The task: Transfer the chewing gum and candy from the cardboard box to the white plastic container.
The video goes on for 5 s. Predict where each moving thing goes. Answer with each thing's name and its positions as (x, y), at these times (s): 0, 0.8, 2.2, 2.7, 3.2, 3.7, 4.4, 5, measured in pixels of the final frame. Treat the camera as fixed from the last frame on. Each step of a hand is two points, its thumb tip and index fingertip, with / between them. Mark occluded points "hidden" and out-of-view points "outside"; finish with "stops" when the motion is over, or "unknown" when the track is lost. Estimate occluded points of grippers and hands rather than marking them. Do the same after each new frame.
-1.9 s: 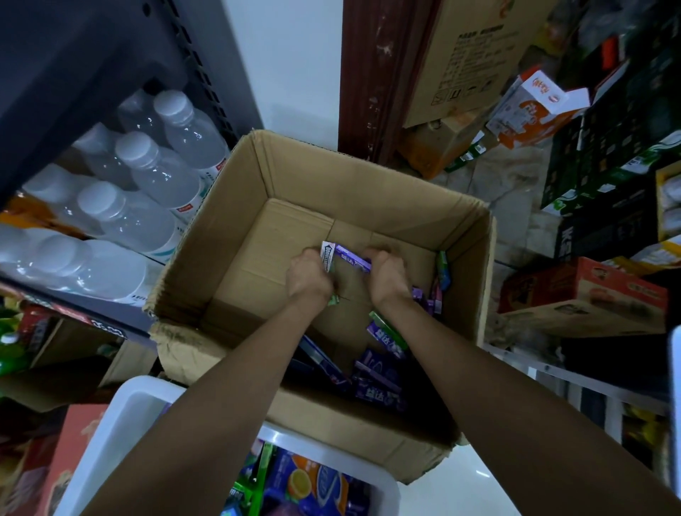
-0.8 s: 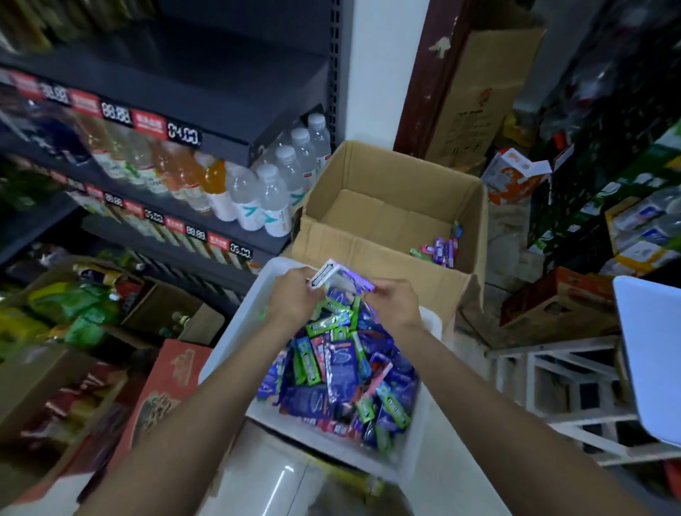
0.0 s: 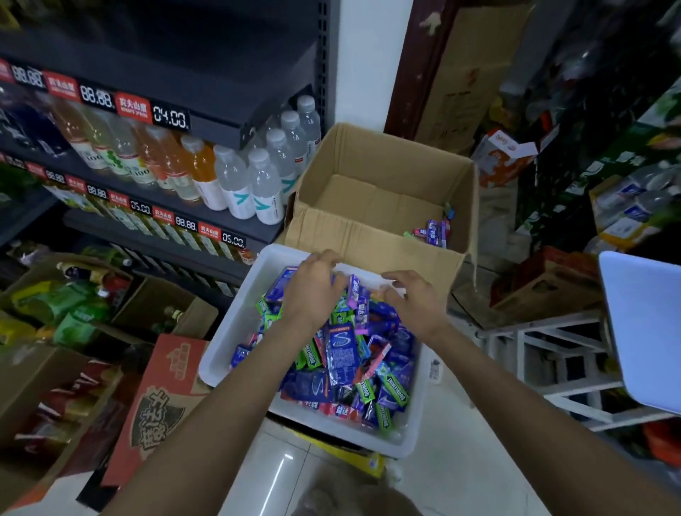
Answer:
bunch of purple and blue-green gum sticks: (437, 229) (428, 239) (430, 232) (436, 213) (404, 247) (384, 334) hidden hidden
left hand: (337, 268)/(338, 255) (444, 224)/(430, 226) (454, 212)/(445, 216) (464, 193)/(457, 192) (441, 235)/(442, 230) (385, 342)/(385, 314) (439, 208)/(439, 206) (439, 234)/(429, 232)
right hand: (385, 284)/(382, 275) (467, 190)/(471, 192) (465, 201)/(463, 188) (465, 194)/(462, 193) (435, 222)/(436, 210) (412, 347)/(409, 323) (476, 217)/(483, 204) (463, 215)/(461, 206)

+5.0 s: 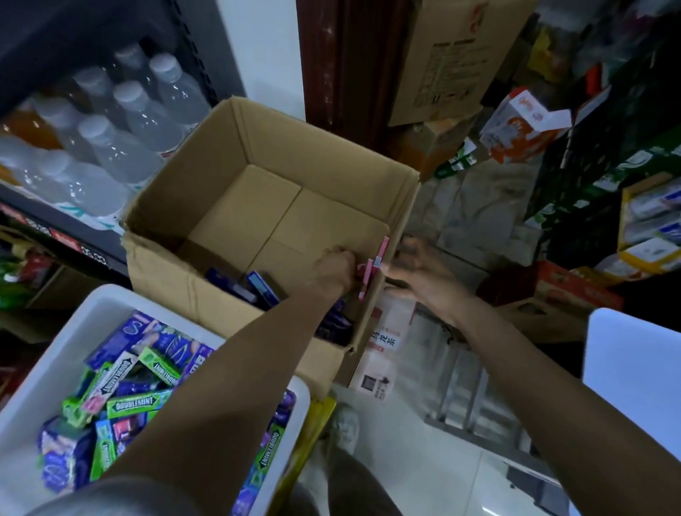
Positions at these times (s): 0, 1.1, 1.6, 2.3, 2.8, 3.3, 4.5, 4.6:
bunch of pink gum sticks: (372, 268) (379, 248) (382, 248) (325, 280) (219, 430) (238, 457) stops
left hand: (363, 275)/(355, 266) (380, 252)/(375, 260) (382, 256)/(377, 252) (330, 293)/(324, 280) (177, 459)/(191, 418) (210, 445)/(223, 411) (332, 292)/(337, 271) (330, 290)/(337, 276)
right hand: (377, 269)/(385, 248) (380, 268)/(389, 247) (381, 270)/(389, 249) (331, 280)/(321, 272) (238, 448)/(245, 409) (288, 434)/(285, 410) (369, 279)/(396, 238) (370, 278)/(397, 237)

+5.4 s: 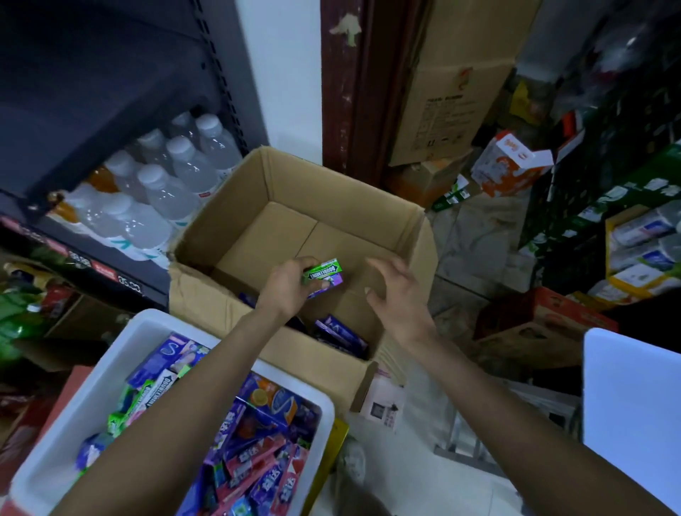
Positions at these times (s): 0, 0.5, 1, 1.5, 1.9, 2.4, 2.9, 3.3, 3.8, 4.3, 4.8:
green and purple gum sticks: (323, 276) (288, 290) (286, 288) (216, 307) (159, 468) outside outside hidden hidden hidden hidden
bunch of dark blue and purple gum packs: (340, 335) (334, 329) (335, 323) (290, 309) (219, 469) outside outside stops
left hand: (328, 282)/(321, 275) (285, 289)/(284, 280) (284, 289)/(281, 280) (234, 300)/(231, 297) (168, 474)/(169, 435) outside/(180, 500) (145, 507)/(154, 478) outside/(174, 466) (179, 496)/(168, 430) (171, 442)/(172, 413) (231, 335)/(224, 291)
right hand: (368, 285)/(369, 254) (324, 330)/(330, 316) (327, 328)/(334, 309) (287, 291)/(295, 287) (208, 471)/(220, 441) outside/(217, 491) (229, 505)/(236, 461) (200, 504)/(204, 434) outside/(200, 445) (219, 487)/(227, 418) (303, 304)/(296, 288)

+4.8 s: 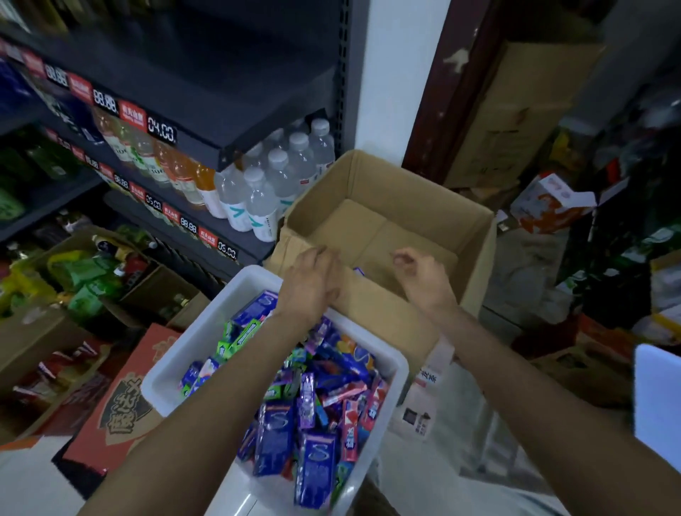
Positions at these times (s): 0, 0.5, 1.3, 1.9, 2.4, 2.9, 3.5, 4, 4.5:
bunch of blue gum packs: hidden (356, 284) (340, 250) (289, 329) (284, 340) stops
flat blue gum pack: hidden hidden hidden hidden (353, 266) (348, 278) (366, 257) (286, 275) (252, 308)
left hand: (334, 285)/(332, 250) (330, 291)/(324, 258) (289, 292)/(286, 267) (255, 346)/(256, 323) (313, 248)/(283, 238) (316, 243)/(286, 235) (319, 239)/(284, 230) (262, 327)/(250, 301) (241, 332)/(236, 307)
right hand: (397, 267)/(390, 255) (356, 292)/(352, 274) (336, 248)/(331, 231) (302, 341)/(294, 318) (386, 257)/(380, 247) (348, 284)/(344, 279) (365, 254)/(365, 247) (287, 282)/(280, 264) (262, 326)/(272, 311)

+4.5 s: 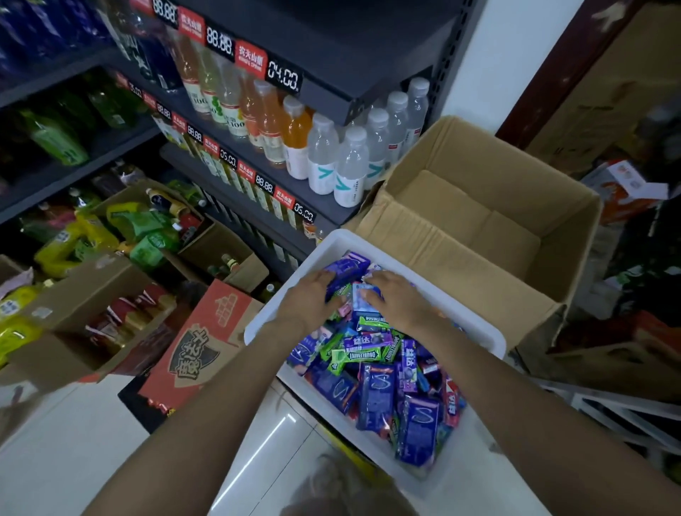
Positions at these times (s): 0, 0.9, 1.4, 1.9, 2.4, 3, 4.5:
purple gum stick: hidden (509, 294) (509, 294) (507, 298) (526, 255) (479, 243) (408, 348)
left hand: (341, 293)/(332, 268) (513, 256)/(507, 248) unknown
right hand: (363, 289)/(367, 275) (563, 251)/(582, 238) (558, 259)/(577, 240) (559, 257)/(577, 238) (566, 255)/(598, 224) (482, 249)/(472, 246) (387, 322)/(421, 277)

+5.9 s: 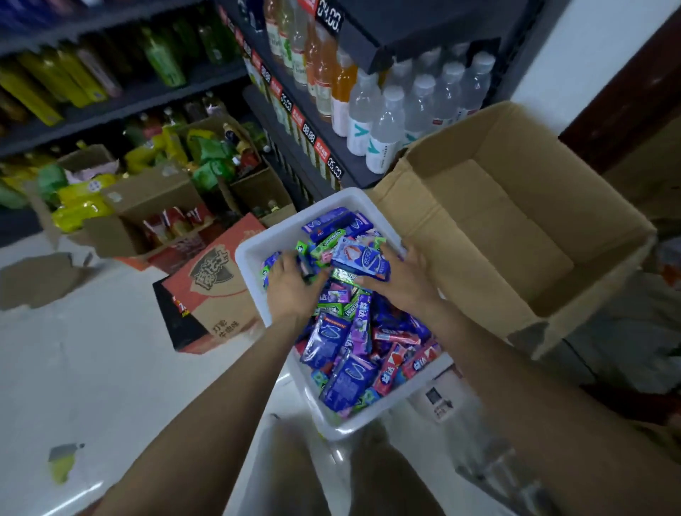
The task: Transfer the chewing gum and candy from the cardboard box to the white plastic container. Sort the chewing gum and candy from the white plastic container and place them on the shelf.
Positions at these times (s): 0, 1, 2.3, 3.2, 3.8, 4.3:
white plastic container: (343, 309) (351, 300) (354, 304) (367, 401) outside outside
left hand: (330, 264)/(299, 256) (316, 264)/(248, 267) (321, 283)/(268, 270) (343, 355)/(293, 309) outside outside
right hand: (355, 277)/(377, 241) (358, 258)/(400, 240) (365, 270)/(420, 240) (430, 403)/(490, 383) outside outside

